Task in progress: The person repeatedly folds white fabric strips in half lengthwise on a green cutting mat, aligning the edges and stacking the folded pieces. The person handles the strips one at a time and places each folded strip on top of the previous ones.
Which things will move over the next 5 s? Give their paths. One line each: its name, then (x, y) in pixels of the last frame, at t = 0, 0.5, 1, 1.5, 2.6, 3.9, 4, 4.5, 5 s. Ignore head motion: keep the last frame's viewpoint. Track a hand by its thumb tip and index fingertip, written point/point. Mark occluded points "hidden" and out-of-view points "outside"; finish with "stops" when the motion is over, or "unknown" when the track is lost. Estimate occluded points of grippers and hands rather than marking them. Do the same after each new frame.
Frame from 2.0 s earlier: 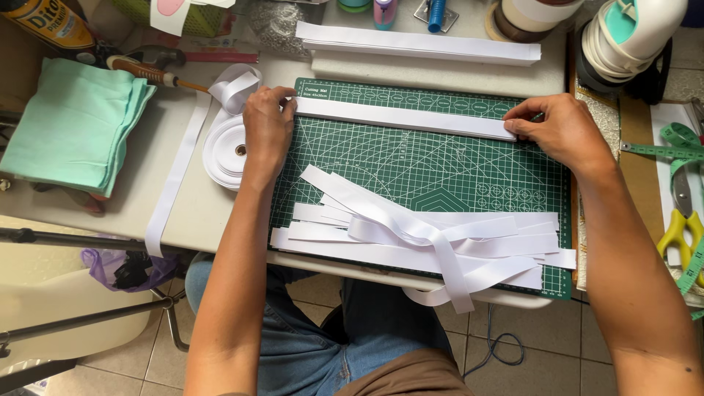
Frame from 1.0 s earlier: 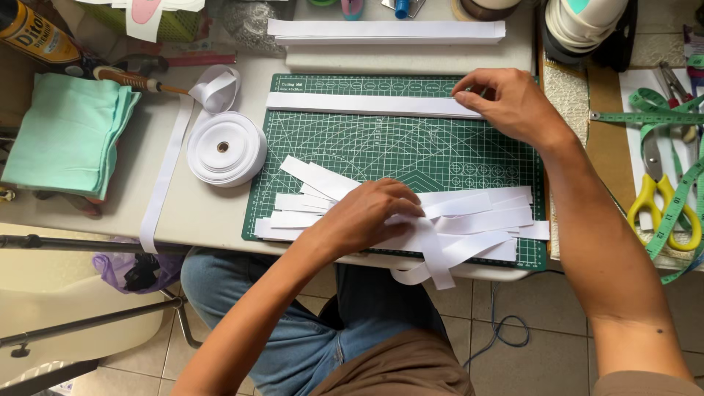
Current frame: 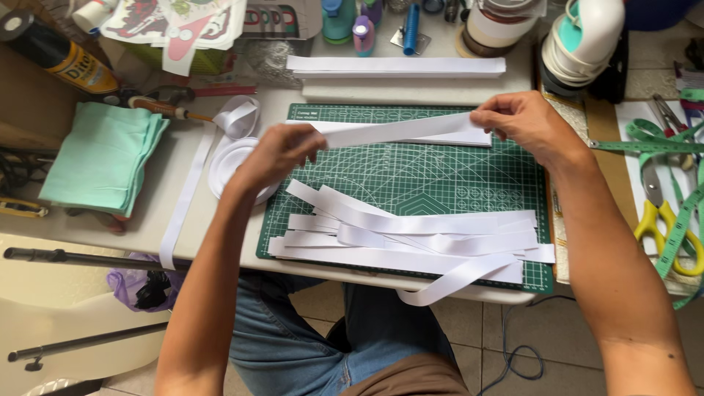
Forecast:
white ribbon strip: (396, 131) (381, 124) (382, 128) (381, 129) (383, 130) (383, 132) (383, 132) (383, 132) hidden
white ribbon strip: (409, 224) (409, 224) (409, 224) (409, 224) (409, 224) (403, 225) (403, 225) (424, 184) (387, 124)
left hand: (323, 141)/(323, 151) (286, 120)/(284, 114) (283, 119)/(286, 113) (281, 120)/(281, 112) (305, 139)/(292, 114) (376, 220)/(367, 205) (377, 230)/(370, 217) (404, 188)/(399, 186) (298, 118)/(302, 125)
right hand: (474, 117)/(475, 126) (474, 123)/(471, 123) (478, 124)/(478, 121) (479, 126)/(480, 124) (478, 131)/(483, 124) (467, 121)/(468, 113) (461, 130)/(458, 122) (447, 183)/(439, 184) (477, 120)/(473, 120)

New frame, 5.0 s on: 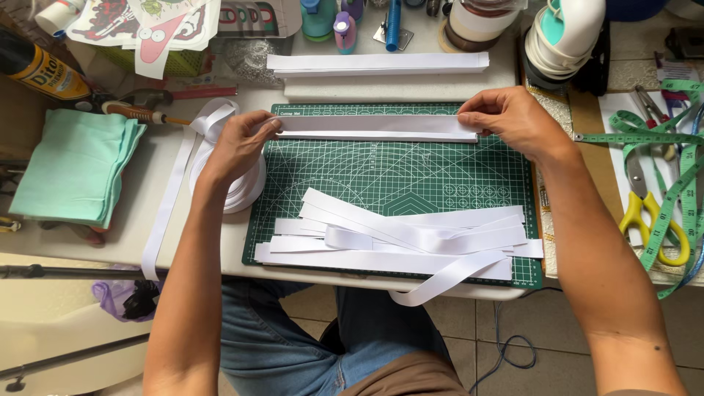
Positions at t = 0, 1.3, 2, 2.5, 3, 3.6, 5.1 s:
left hand: (280, 120)/(284, 127) (266, 117)/(261, 111) (267, 122)/(265, 110) (272, 122)/(265, 109) (273, 125)/(269, 111) (276, 120)/(276, 107) (330, 145)/(326, 119)
right hand: (462, 116)/(459, 117) (464, 125)/(462, 119) (463, 127)/(462, 120) (470, 121)/(475, 118) (468, 129)/(473, 124) (466, 114)/(471, 109) (443, 146)/(442, 124)

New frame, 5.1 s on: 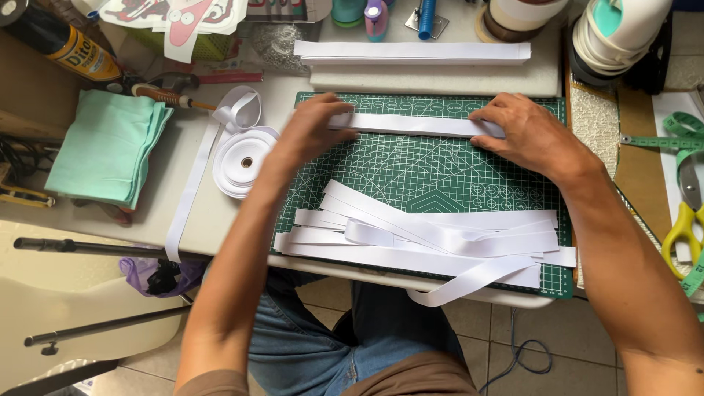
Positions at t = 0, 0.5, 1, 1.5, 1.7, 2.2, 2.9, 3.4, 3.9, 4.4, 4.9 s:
white ribbon strip: (433, 233) (433, 233) (433, 233) (437, 229) (442, 233) (431, 155) (396, 113) (402, 120) (399, 122) (398, 122) (404, 122)
left hand: (355, 137)/(353, 109) (328, 128)/(329, 111) (364, 161)/(361, 138) (449, 247)/(449, 232) (453, 225)/(453, 221) (408, 168)/(406, 170) (301, 102)/(303, 96) (291, 100)/(291, 94) (290, 110)/(291, 101) (291, 112)/(290, 103) (312, 128)/(311, 98)
right hand: (474, 143)/(474, 119) (477, 139)/(477, 120) (476, 135)/(480, 110) (467, 133)/(468, 111) (460, 152)/(459, 149) (475, 145)/(469, 148) (505, 114)/(502, 108) (500, 123)/(499, 115) (500, 125)/(498, 118) (499, 125)/(499, 114) (483, 148)/(486, 118)

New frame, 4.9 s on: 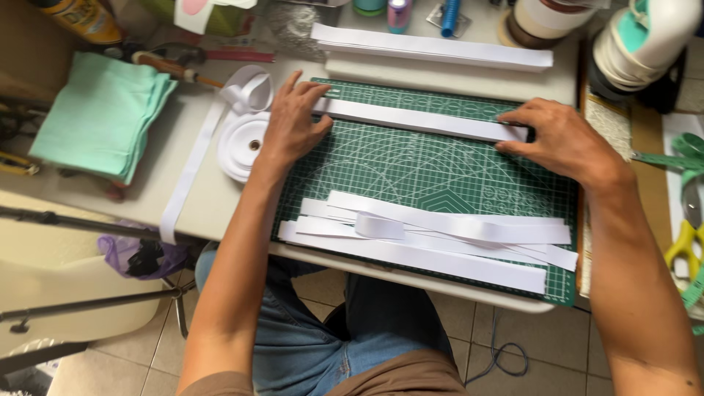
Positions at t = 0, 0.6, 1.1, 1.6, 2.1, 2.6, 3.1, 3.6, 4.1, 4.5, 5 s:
stack of white ribbon strips: (418, 121) (419, 121) (416, 119) (419, 121) (420, 118) (409, 109) (405, 116) (406, 118) (404, 118) (414, 116) (411, 115)
left hand: (327, 116)/(329, 85) (324, 115)/(330, 94) (327, 112)/(327, 84) (338, 114)/(331, 90) (341, 103)/(331, 81) (381, 112)/(378, 81) (434, 133)/(443, 95) (437, 130)/(439, 113) (438, 130)/(441, 105) (338, 111)/(340, 78) (328, 109)/(332, 89)
right hand: (499, 152)/(503, 122) (502, 146)/(504, 126) (542, 89)/(540, 84) unknown

